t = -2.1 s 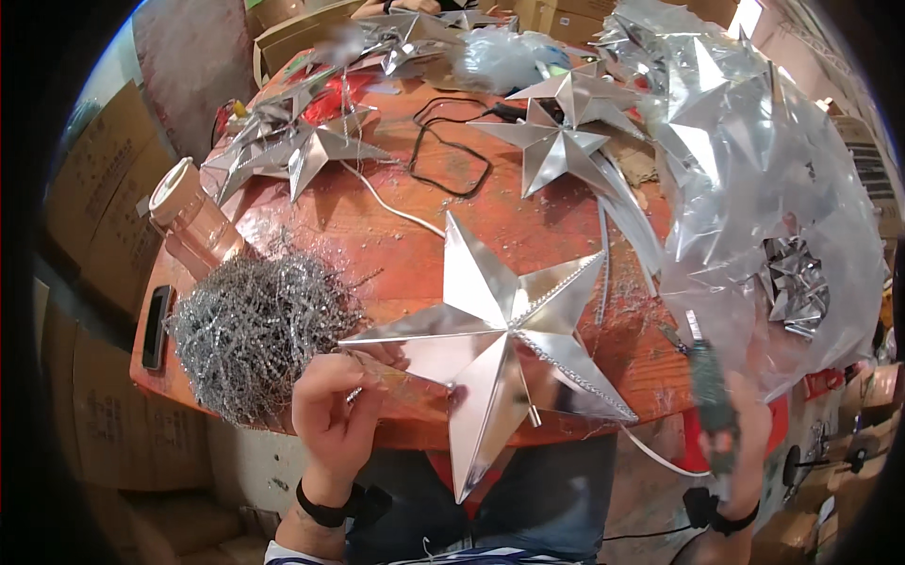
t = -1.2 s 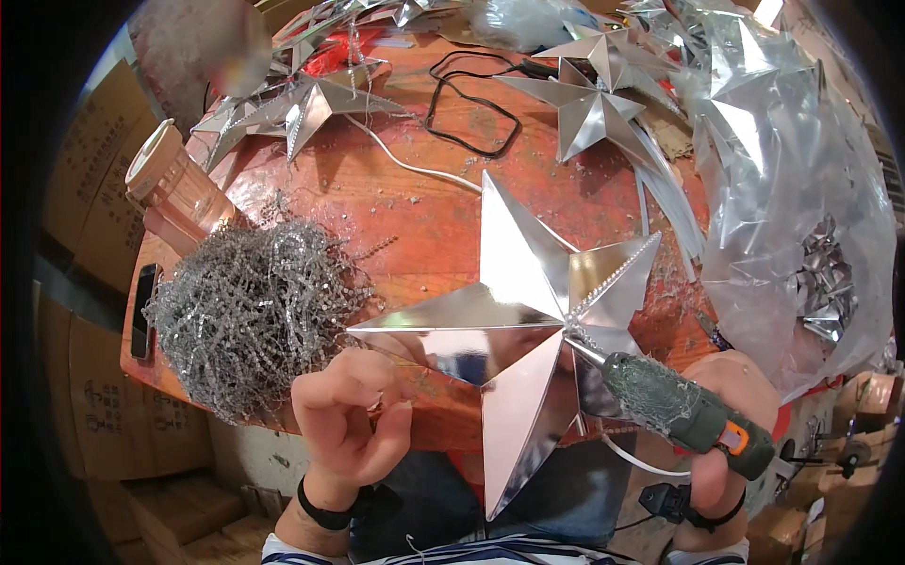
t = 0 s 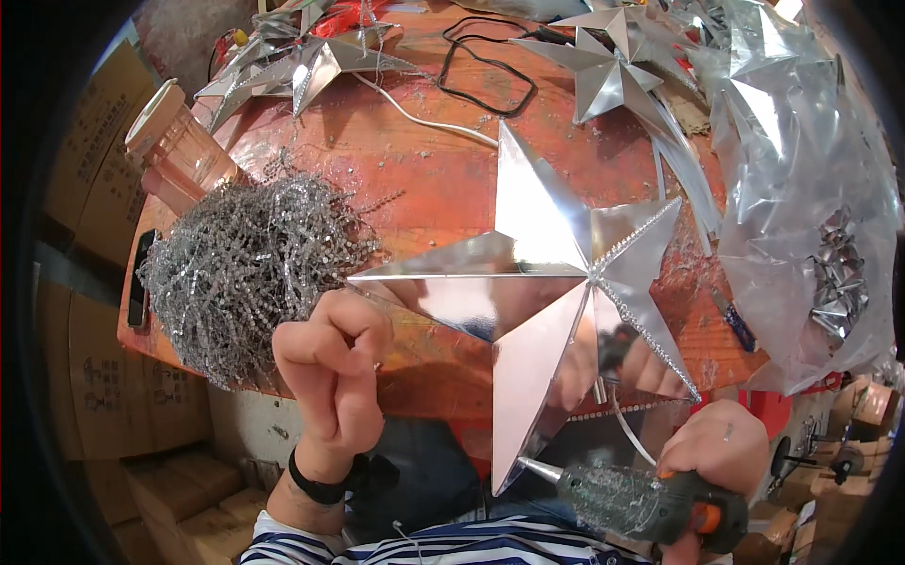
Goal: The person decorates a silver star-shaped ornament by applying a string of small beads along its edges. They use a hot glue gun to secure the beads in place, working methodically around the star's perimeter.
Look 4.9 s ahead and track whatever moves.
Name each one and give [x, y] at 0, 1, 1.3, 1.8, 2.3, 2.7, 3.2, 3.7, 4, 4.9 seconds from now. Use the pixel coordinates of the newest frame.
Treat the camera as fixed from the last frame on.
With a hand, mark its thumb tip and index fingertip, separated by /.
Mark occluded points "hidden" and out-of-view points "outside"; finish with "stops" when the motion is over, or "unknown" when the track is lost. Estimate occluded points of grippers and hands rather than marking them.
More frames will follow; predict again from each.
dark green hot glue gun: [643, 504] [706, 345] [696, 353] stops
silver bead strand: hidden hidden hidden hidden [277, 375] [375, 456] [505, 553] [591, 407] [610, 432] [599, 425]
left hand: [358, 350]/[342, 357] [316, 394]/[292, 403] [236, 401]/[187, 407] [238, 385]/[237, 384] [288, 390]/[304, 383] [463, 520]/[456, 511] [436, 550]/[439, 538] [510, 376]/[521, 354] [513, 412]/[515, 397] [547, 270]/[538, 265]
right hand: [650, 504]/[655, 472] [708, 382]/[723, 345] [684, 429]/[695, 409] [701, 367]/[690, 339] [720, 477]/[716, 443] [518, 531]/[494, 517] outside/[514, 560] [647, 465]/[628, 450] [680, 442]/[678, 450] [635, 532]/[649, 519]

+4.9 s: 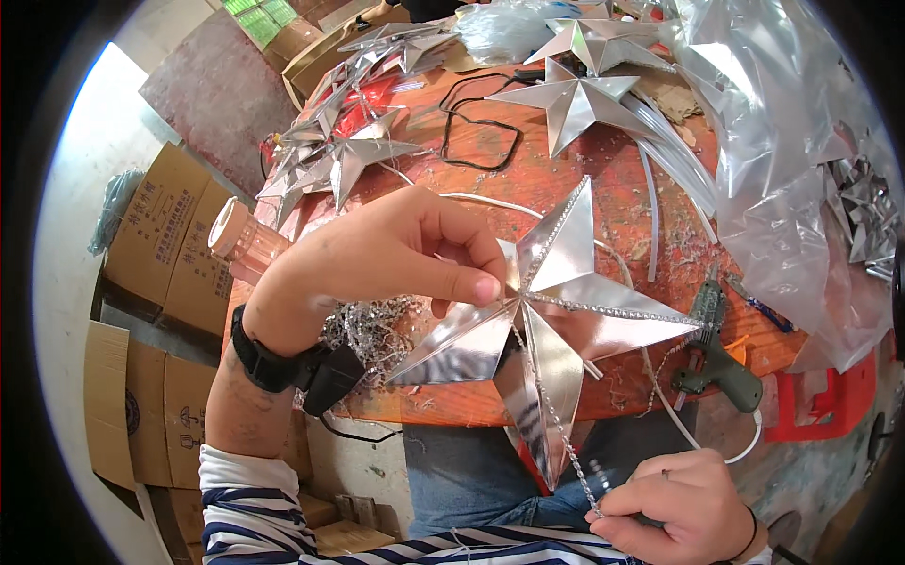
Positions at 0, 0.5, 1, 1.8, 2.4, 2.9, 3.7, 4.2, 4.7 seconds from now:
large silver star ornament: [523, 297] [523, 297] [523, 297] [531, 293] [532, 295] [533, 293] [502, 326] [488, 335] [519, 340]
dark green hot glue gun: [710, 346] [710, 346] [710, 346] [710, 346] [710, 346] [710, 346] [710, 346] [650, 431] [548, 393]
silver bead strand: [556, 420] [546, 414] [536, 404] [544, 403] [544, 402] [544, 392] [410, 359] stops
left hand: [488, 300]/[488, 297] [520, 304]/[513, 295] [511, 289]/[509, 273] [518, 296]/[515, 276] [519, 295]/[513, 276] [520, 295]/[518, 274] [473, 437]/[467, 428] [453, 440]/[401, 382] [459, 452]/[416, 387]
right hand: [601, 527]/[612, 516] [580, 540]/[587, 528] [568, 541]/[577, 525] [558, 531]/[569, 519] [554, 527]/[570, 514] [553, 498]/[562, 487] [712, 398]/[738, 330] [653, 504]/[698, 381] [591, 524]/[651, 376]

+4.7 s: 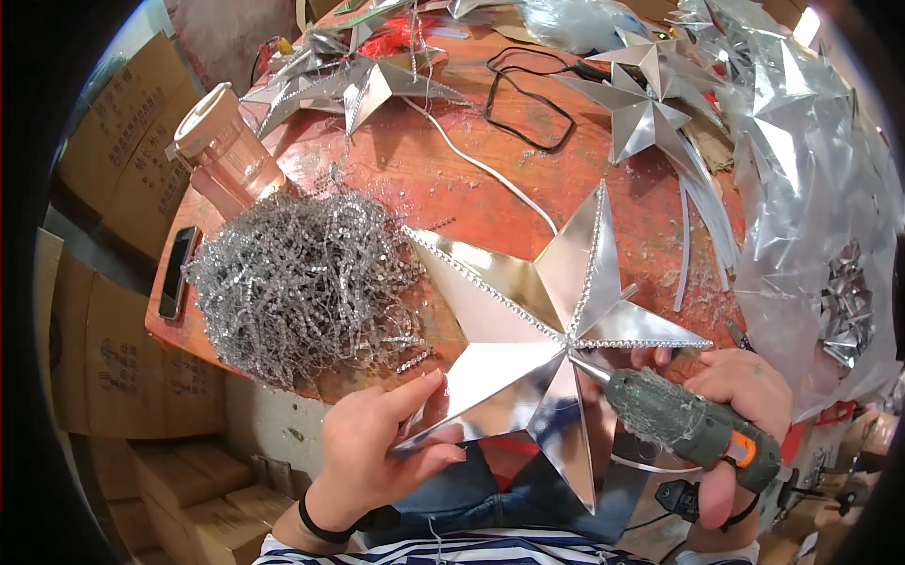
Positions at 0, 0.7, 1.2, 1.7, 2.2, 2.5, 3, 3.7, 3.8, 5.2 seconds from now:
large silver star ornament: [568, 345] [563, 343] [559, 335] [555, 324] [578, 356] stops
dark green hot glue gun: [684, 421] [673, 491] [662, 541] [652, 545] [762, 403] [708, 374] [706, 383] stops
silver bead strand: [413, 363] [413, 363] [413, 363] [413, 363] [413, 363] [413, 363] [418, 371] [510, 527] [524, 539] [635, 426]
left hand: [468, 458]/[430, 377] [446, 433]/[410, 354] [442, 424]/[404, 346] [430, 406]/[403, 343] [435, 543]/[446, 447] [323, 449]/[328, 438] [400, 385]/[395, 377] outside outside [559, 347]/[539, 348]
right hand: [682, 535]/[703, 405] [678, 501]/[681, 462] [671, 510]/[663, 502] [654, 539]/[660, 510] [743, 434]/[758, 401] [713, 409]/[726, 368] [755, 438]/[761, 415] outside/[520, 547] outside/[527, 550] [685, 479]/[688, 479]

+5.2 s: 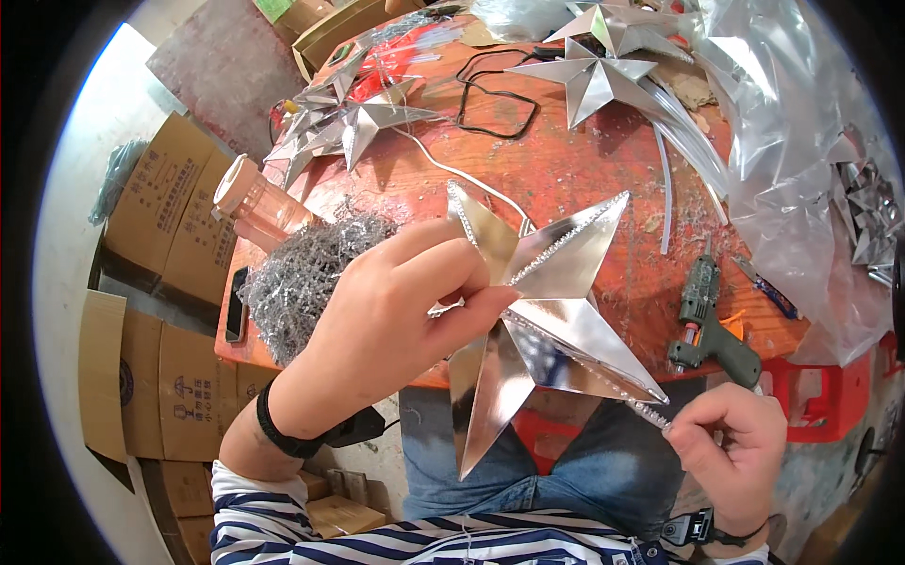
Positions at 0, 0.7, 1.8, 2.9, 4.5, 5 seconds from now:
silver bead strand: [591, 367] [534, 451] [620, 457] [632, 507] [579, 368] [574, 371]
left hand: [492, 296]/[462, 296] [406, 380]/[400, 404] [461, 381]/[455, 370] [579, 549]/[613, 504] [456, 316]/[464, 335] [471, 327]/[458, 332]
right hand: [670, 429]/[679, 431] [640, 500]/[669, 471] [650, 522]/[673, 499] [636, 527]/[641, 507] [688, 422]/[687, 398] [676, 457]/[661, 426]

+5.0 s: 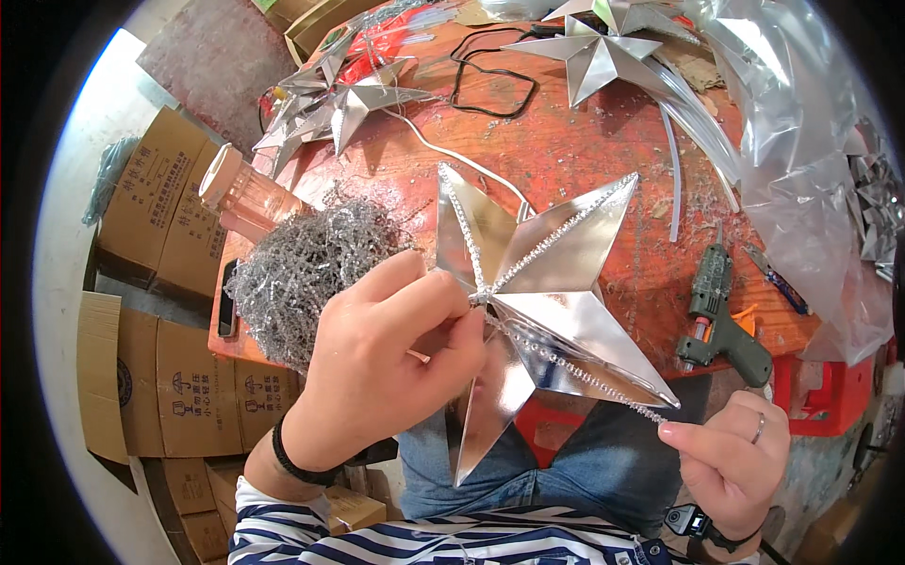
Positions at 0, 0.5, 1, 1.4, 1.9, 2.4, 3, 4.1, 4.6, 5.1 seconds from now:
silver bead strand: [577, 373] [583, 364] [581, 361] [582, 360] [583, 358] [591, 356] [588, 355] [593, 354] [575, 342] [586, 344]
left hand: [464, 323]/[449, 329] [466, 313]/[445, 303] [463, 314]/[457, 291] [461, 308]/[451, 295] [456, 306]/[442, 297] [452, 303]/[443, 296] [464, 305]/[447, 293] [462, 300]/[445, 292] [470, 299]/[451, 292] [480, 283]/[461, 281]
right hand: [682, 461]/[668, 431] [691, 451]/[679, 421] [692, 455]/[679, 427] [692, 454]/[678, 427] [695, 442]/[682, 414] [706, 417]/[699, 400] [702, 419]/[694, 405] [686, 430]/[685, 417] [661, 413]/[650, 378] [638, 417]/[636, 381]

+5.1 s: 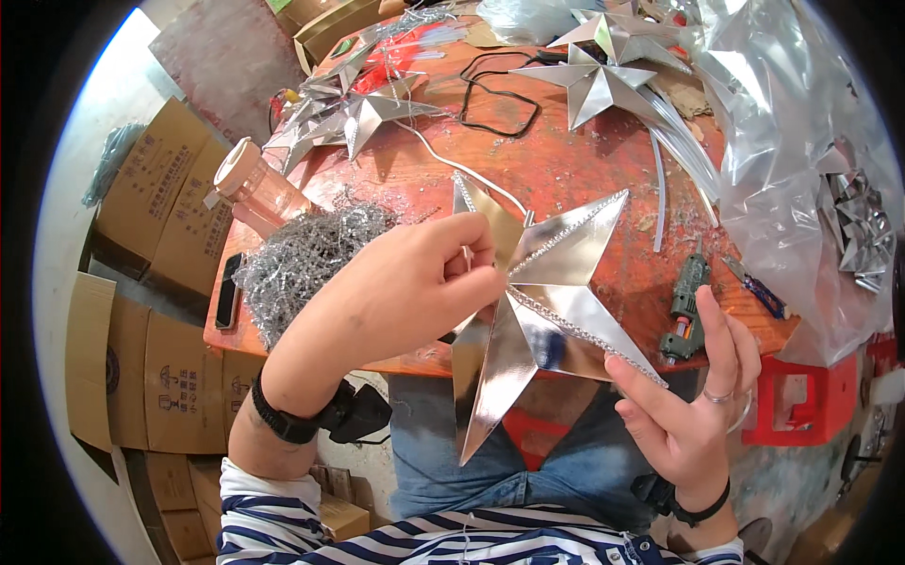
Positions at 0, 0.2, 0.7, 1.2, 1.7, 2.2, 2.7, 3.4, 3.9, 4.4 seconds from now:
dark green hot glue gun: [689, 308] [689, 308] [689, 308] [730, 367] [647, 363] [637, 362] [678, 419] [674, 455] [658, 496] [747, 330]
silver bead strand: [580, 333] [573, 294] stops
left hand: [487, 277]/[470, 276] [454, 236]/[456, 264] [430, 374]/[438, 352] [527, 453]/[535, 415] [364, 383]/[356, 385] [358, 368]/[358, 362] [333, 355]/[335, 345] [339, 342]/[342, 333] [330, 352]/[345, 333] [367, 360]/[361, 352]
right hand: [627, 403]/[625, 368] [643, 402]/[649, 362] [712, 357]/[731, 293] [707, 385]/[733, 332] [641, 387]/[664, 338] [621, 390]/[663, 343] [678, 428]/[679, 393] [684, 488]/[688, 423] [672, 478]/[679, 460] [725, 369]/[749, 335]

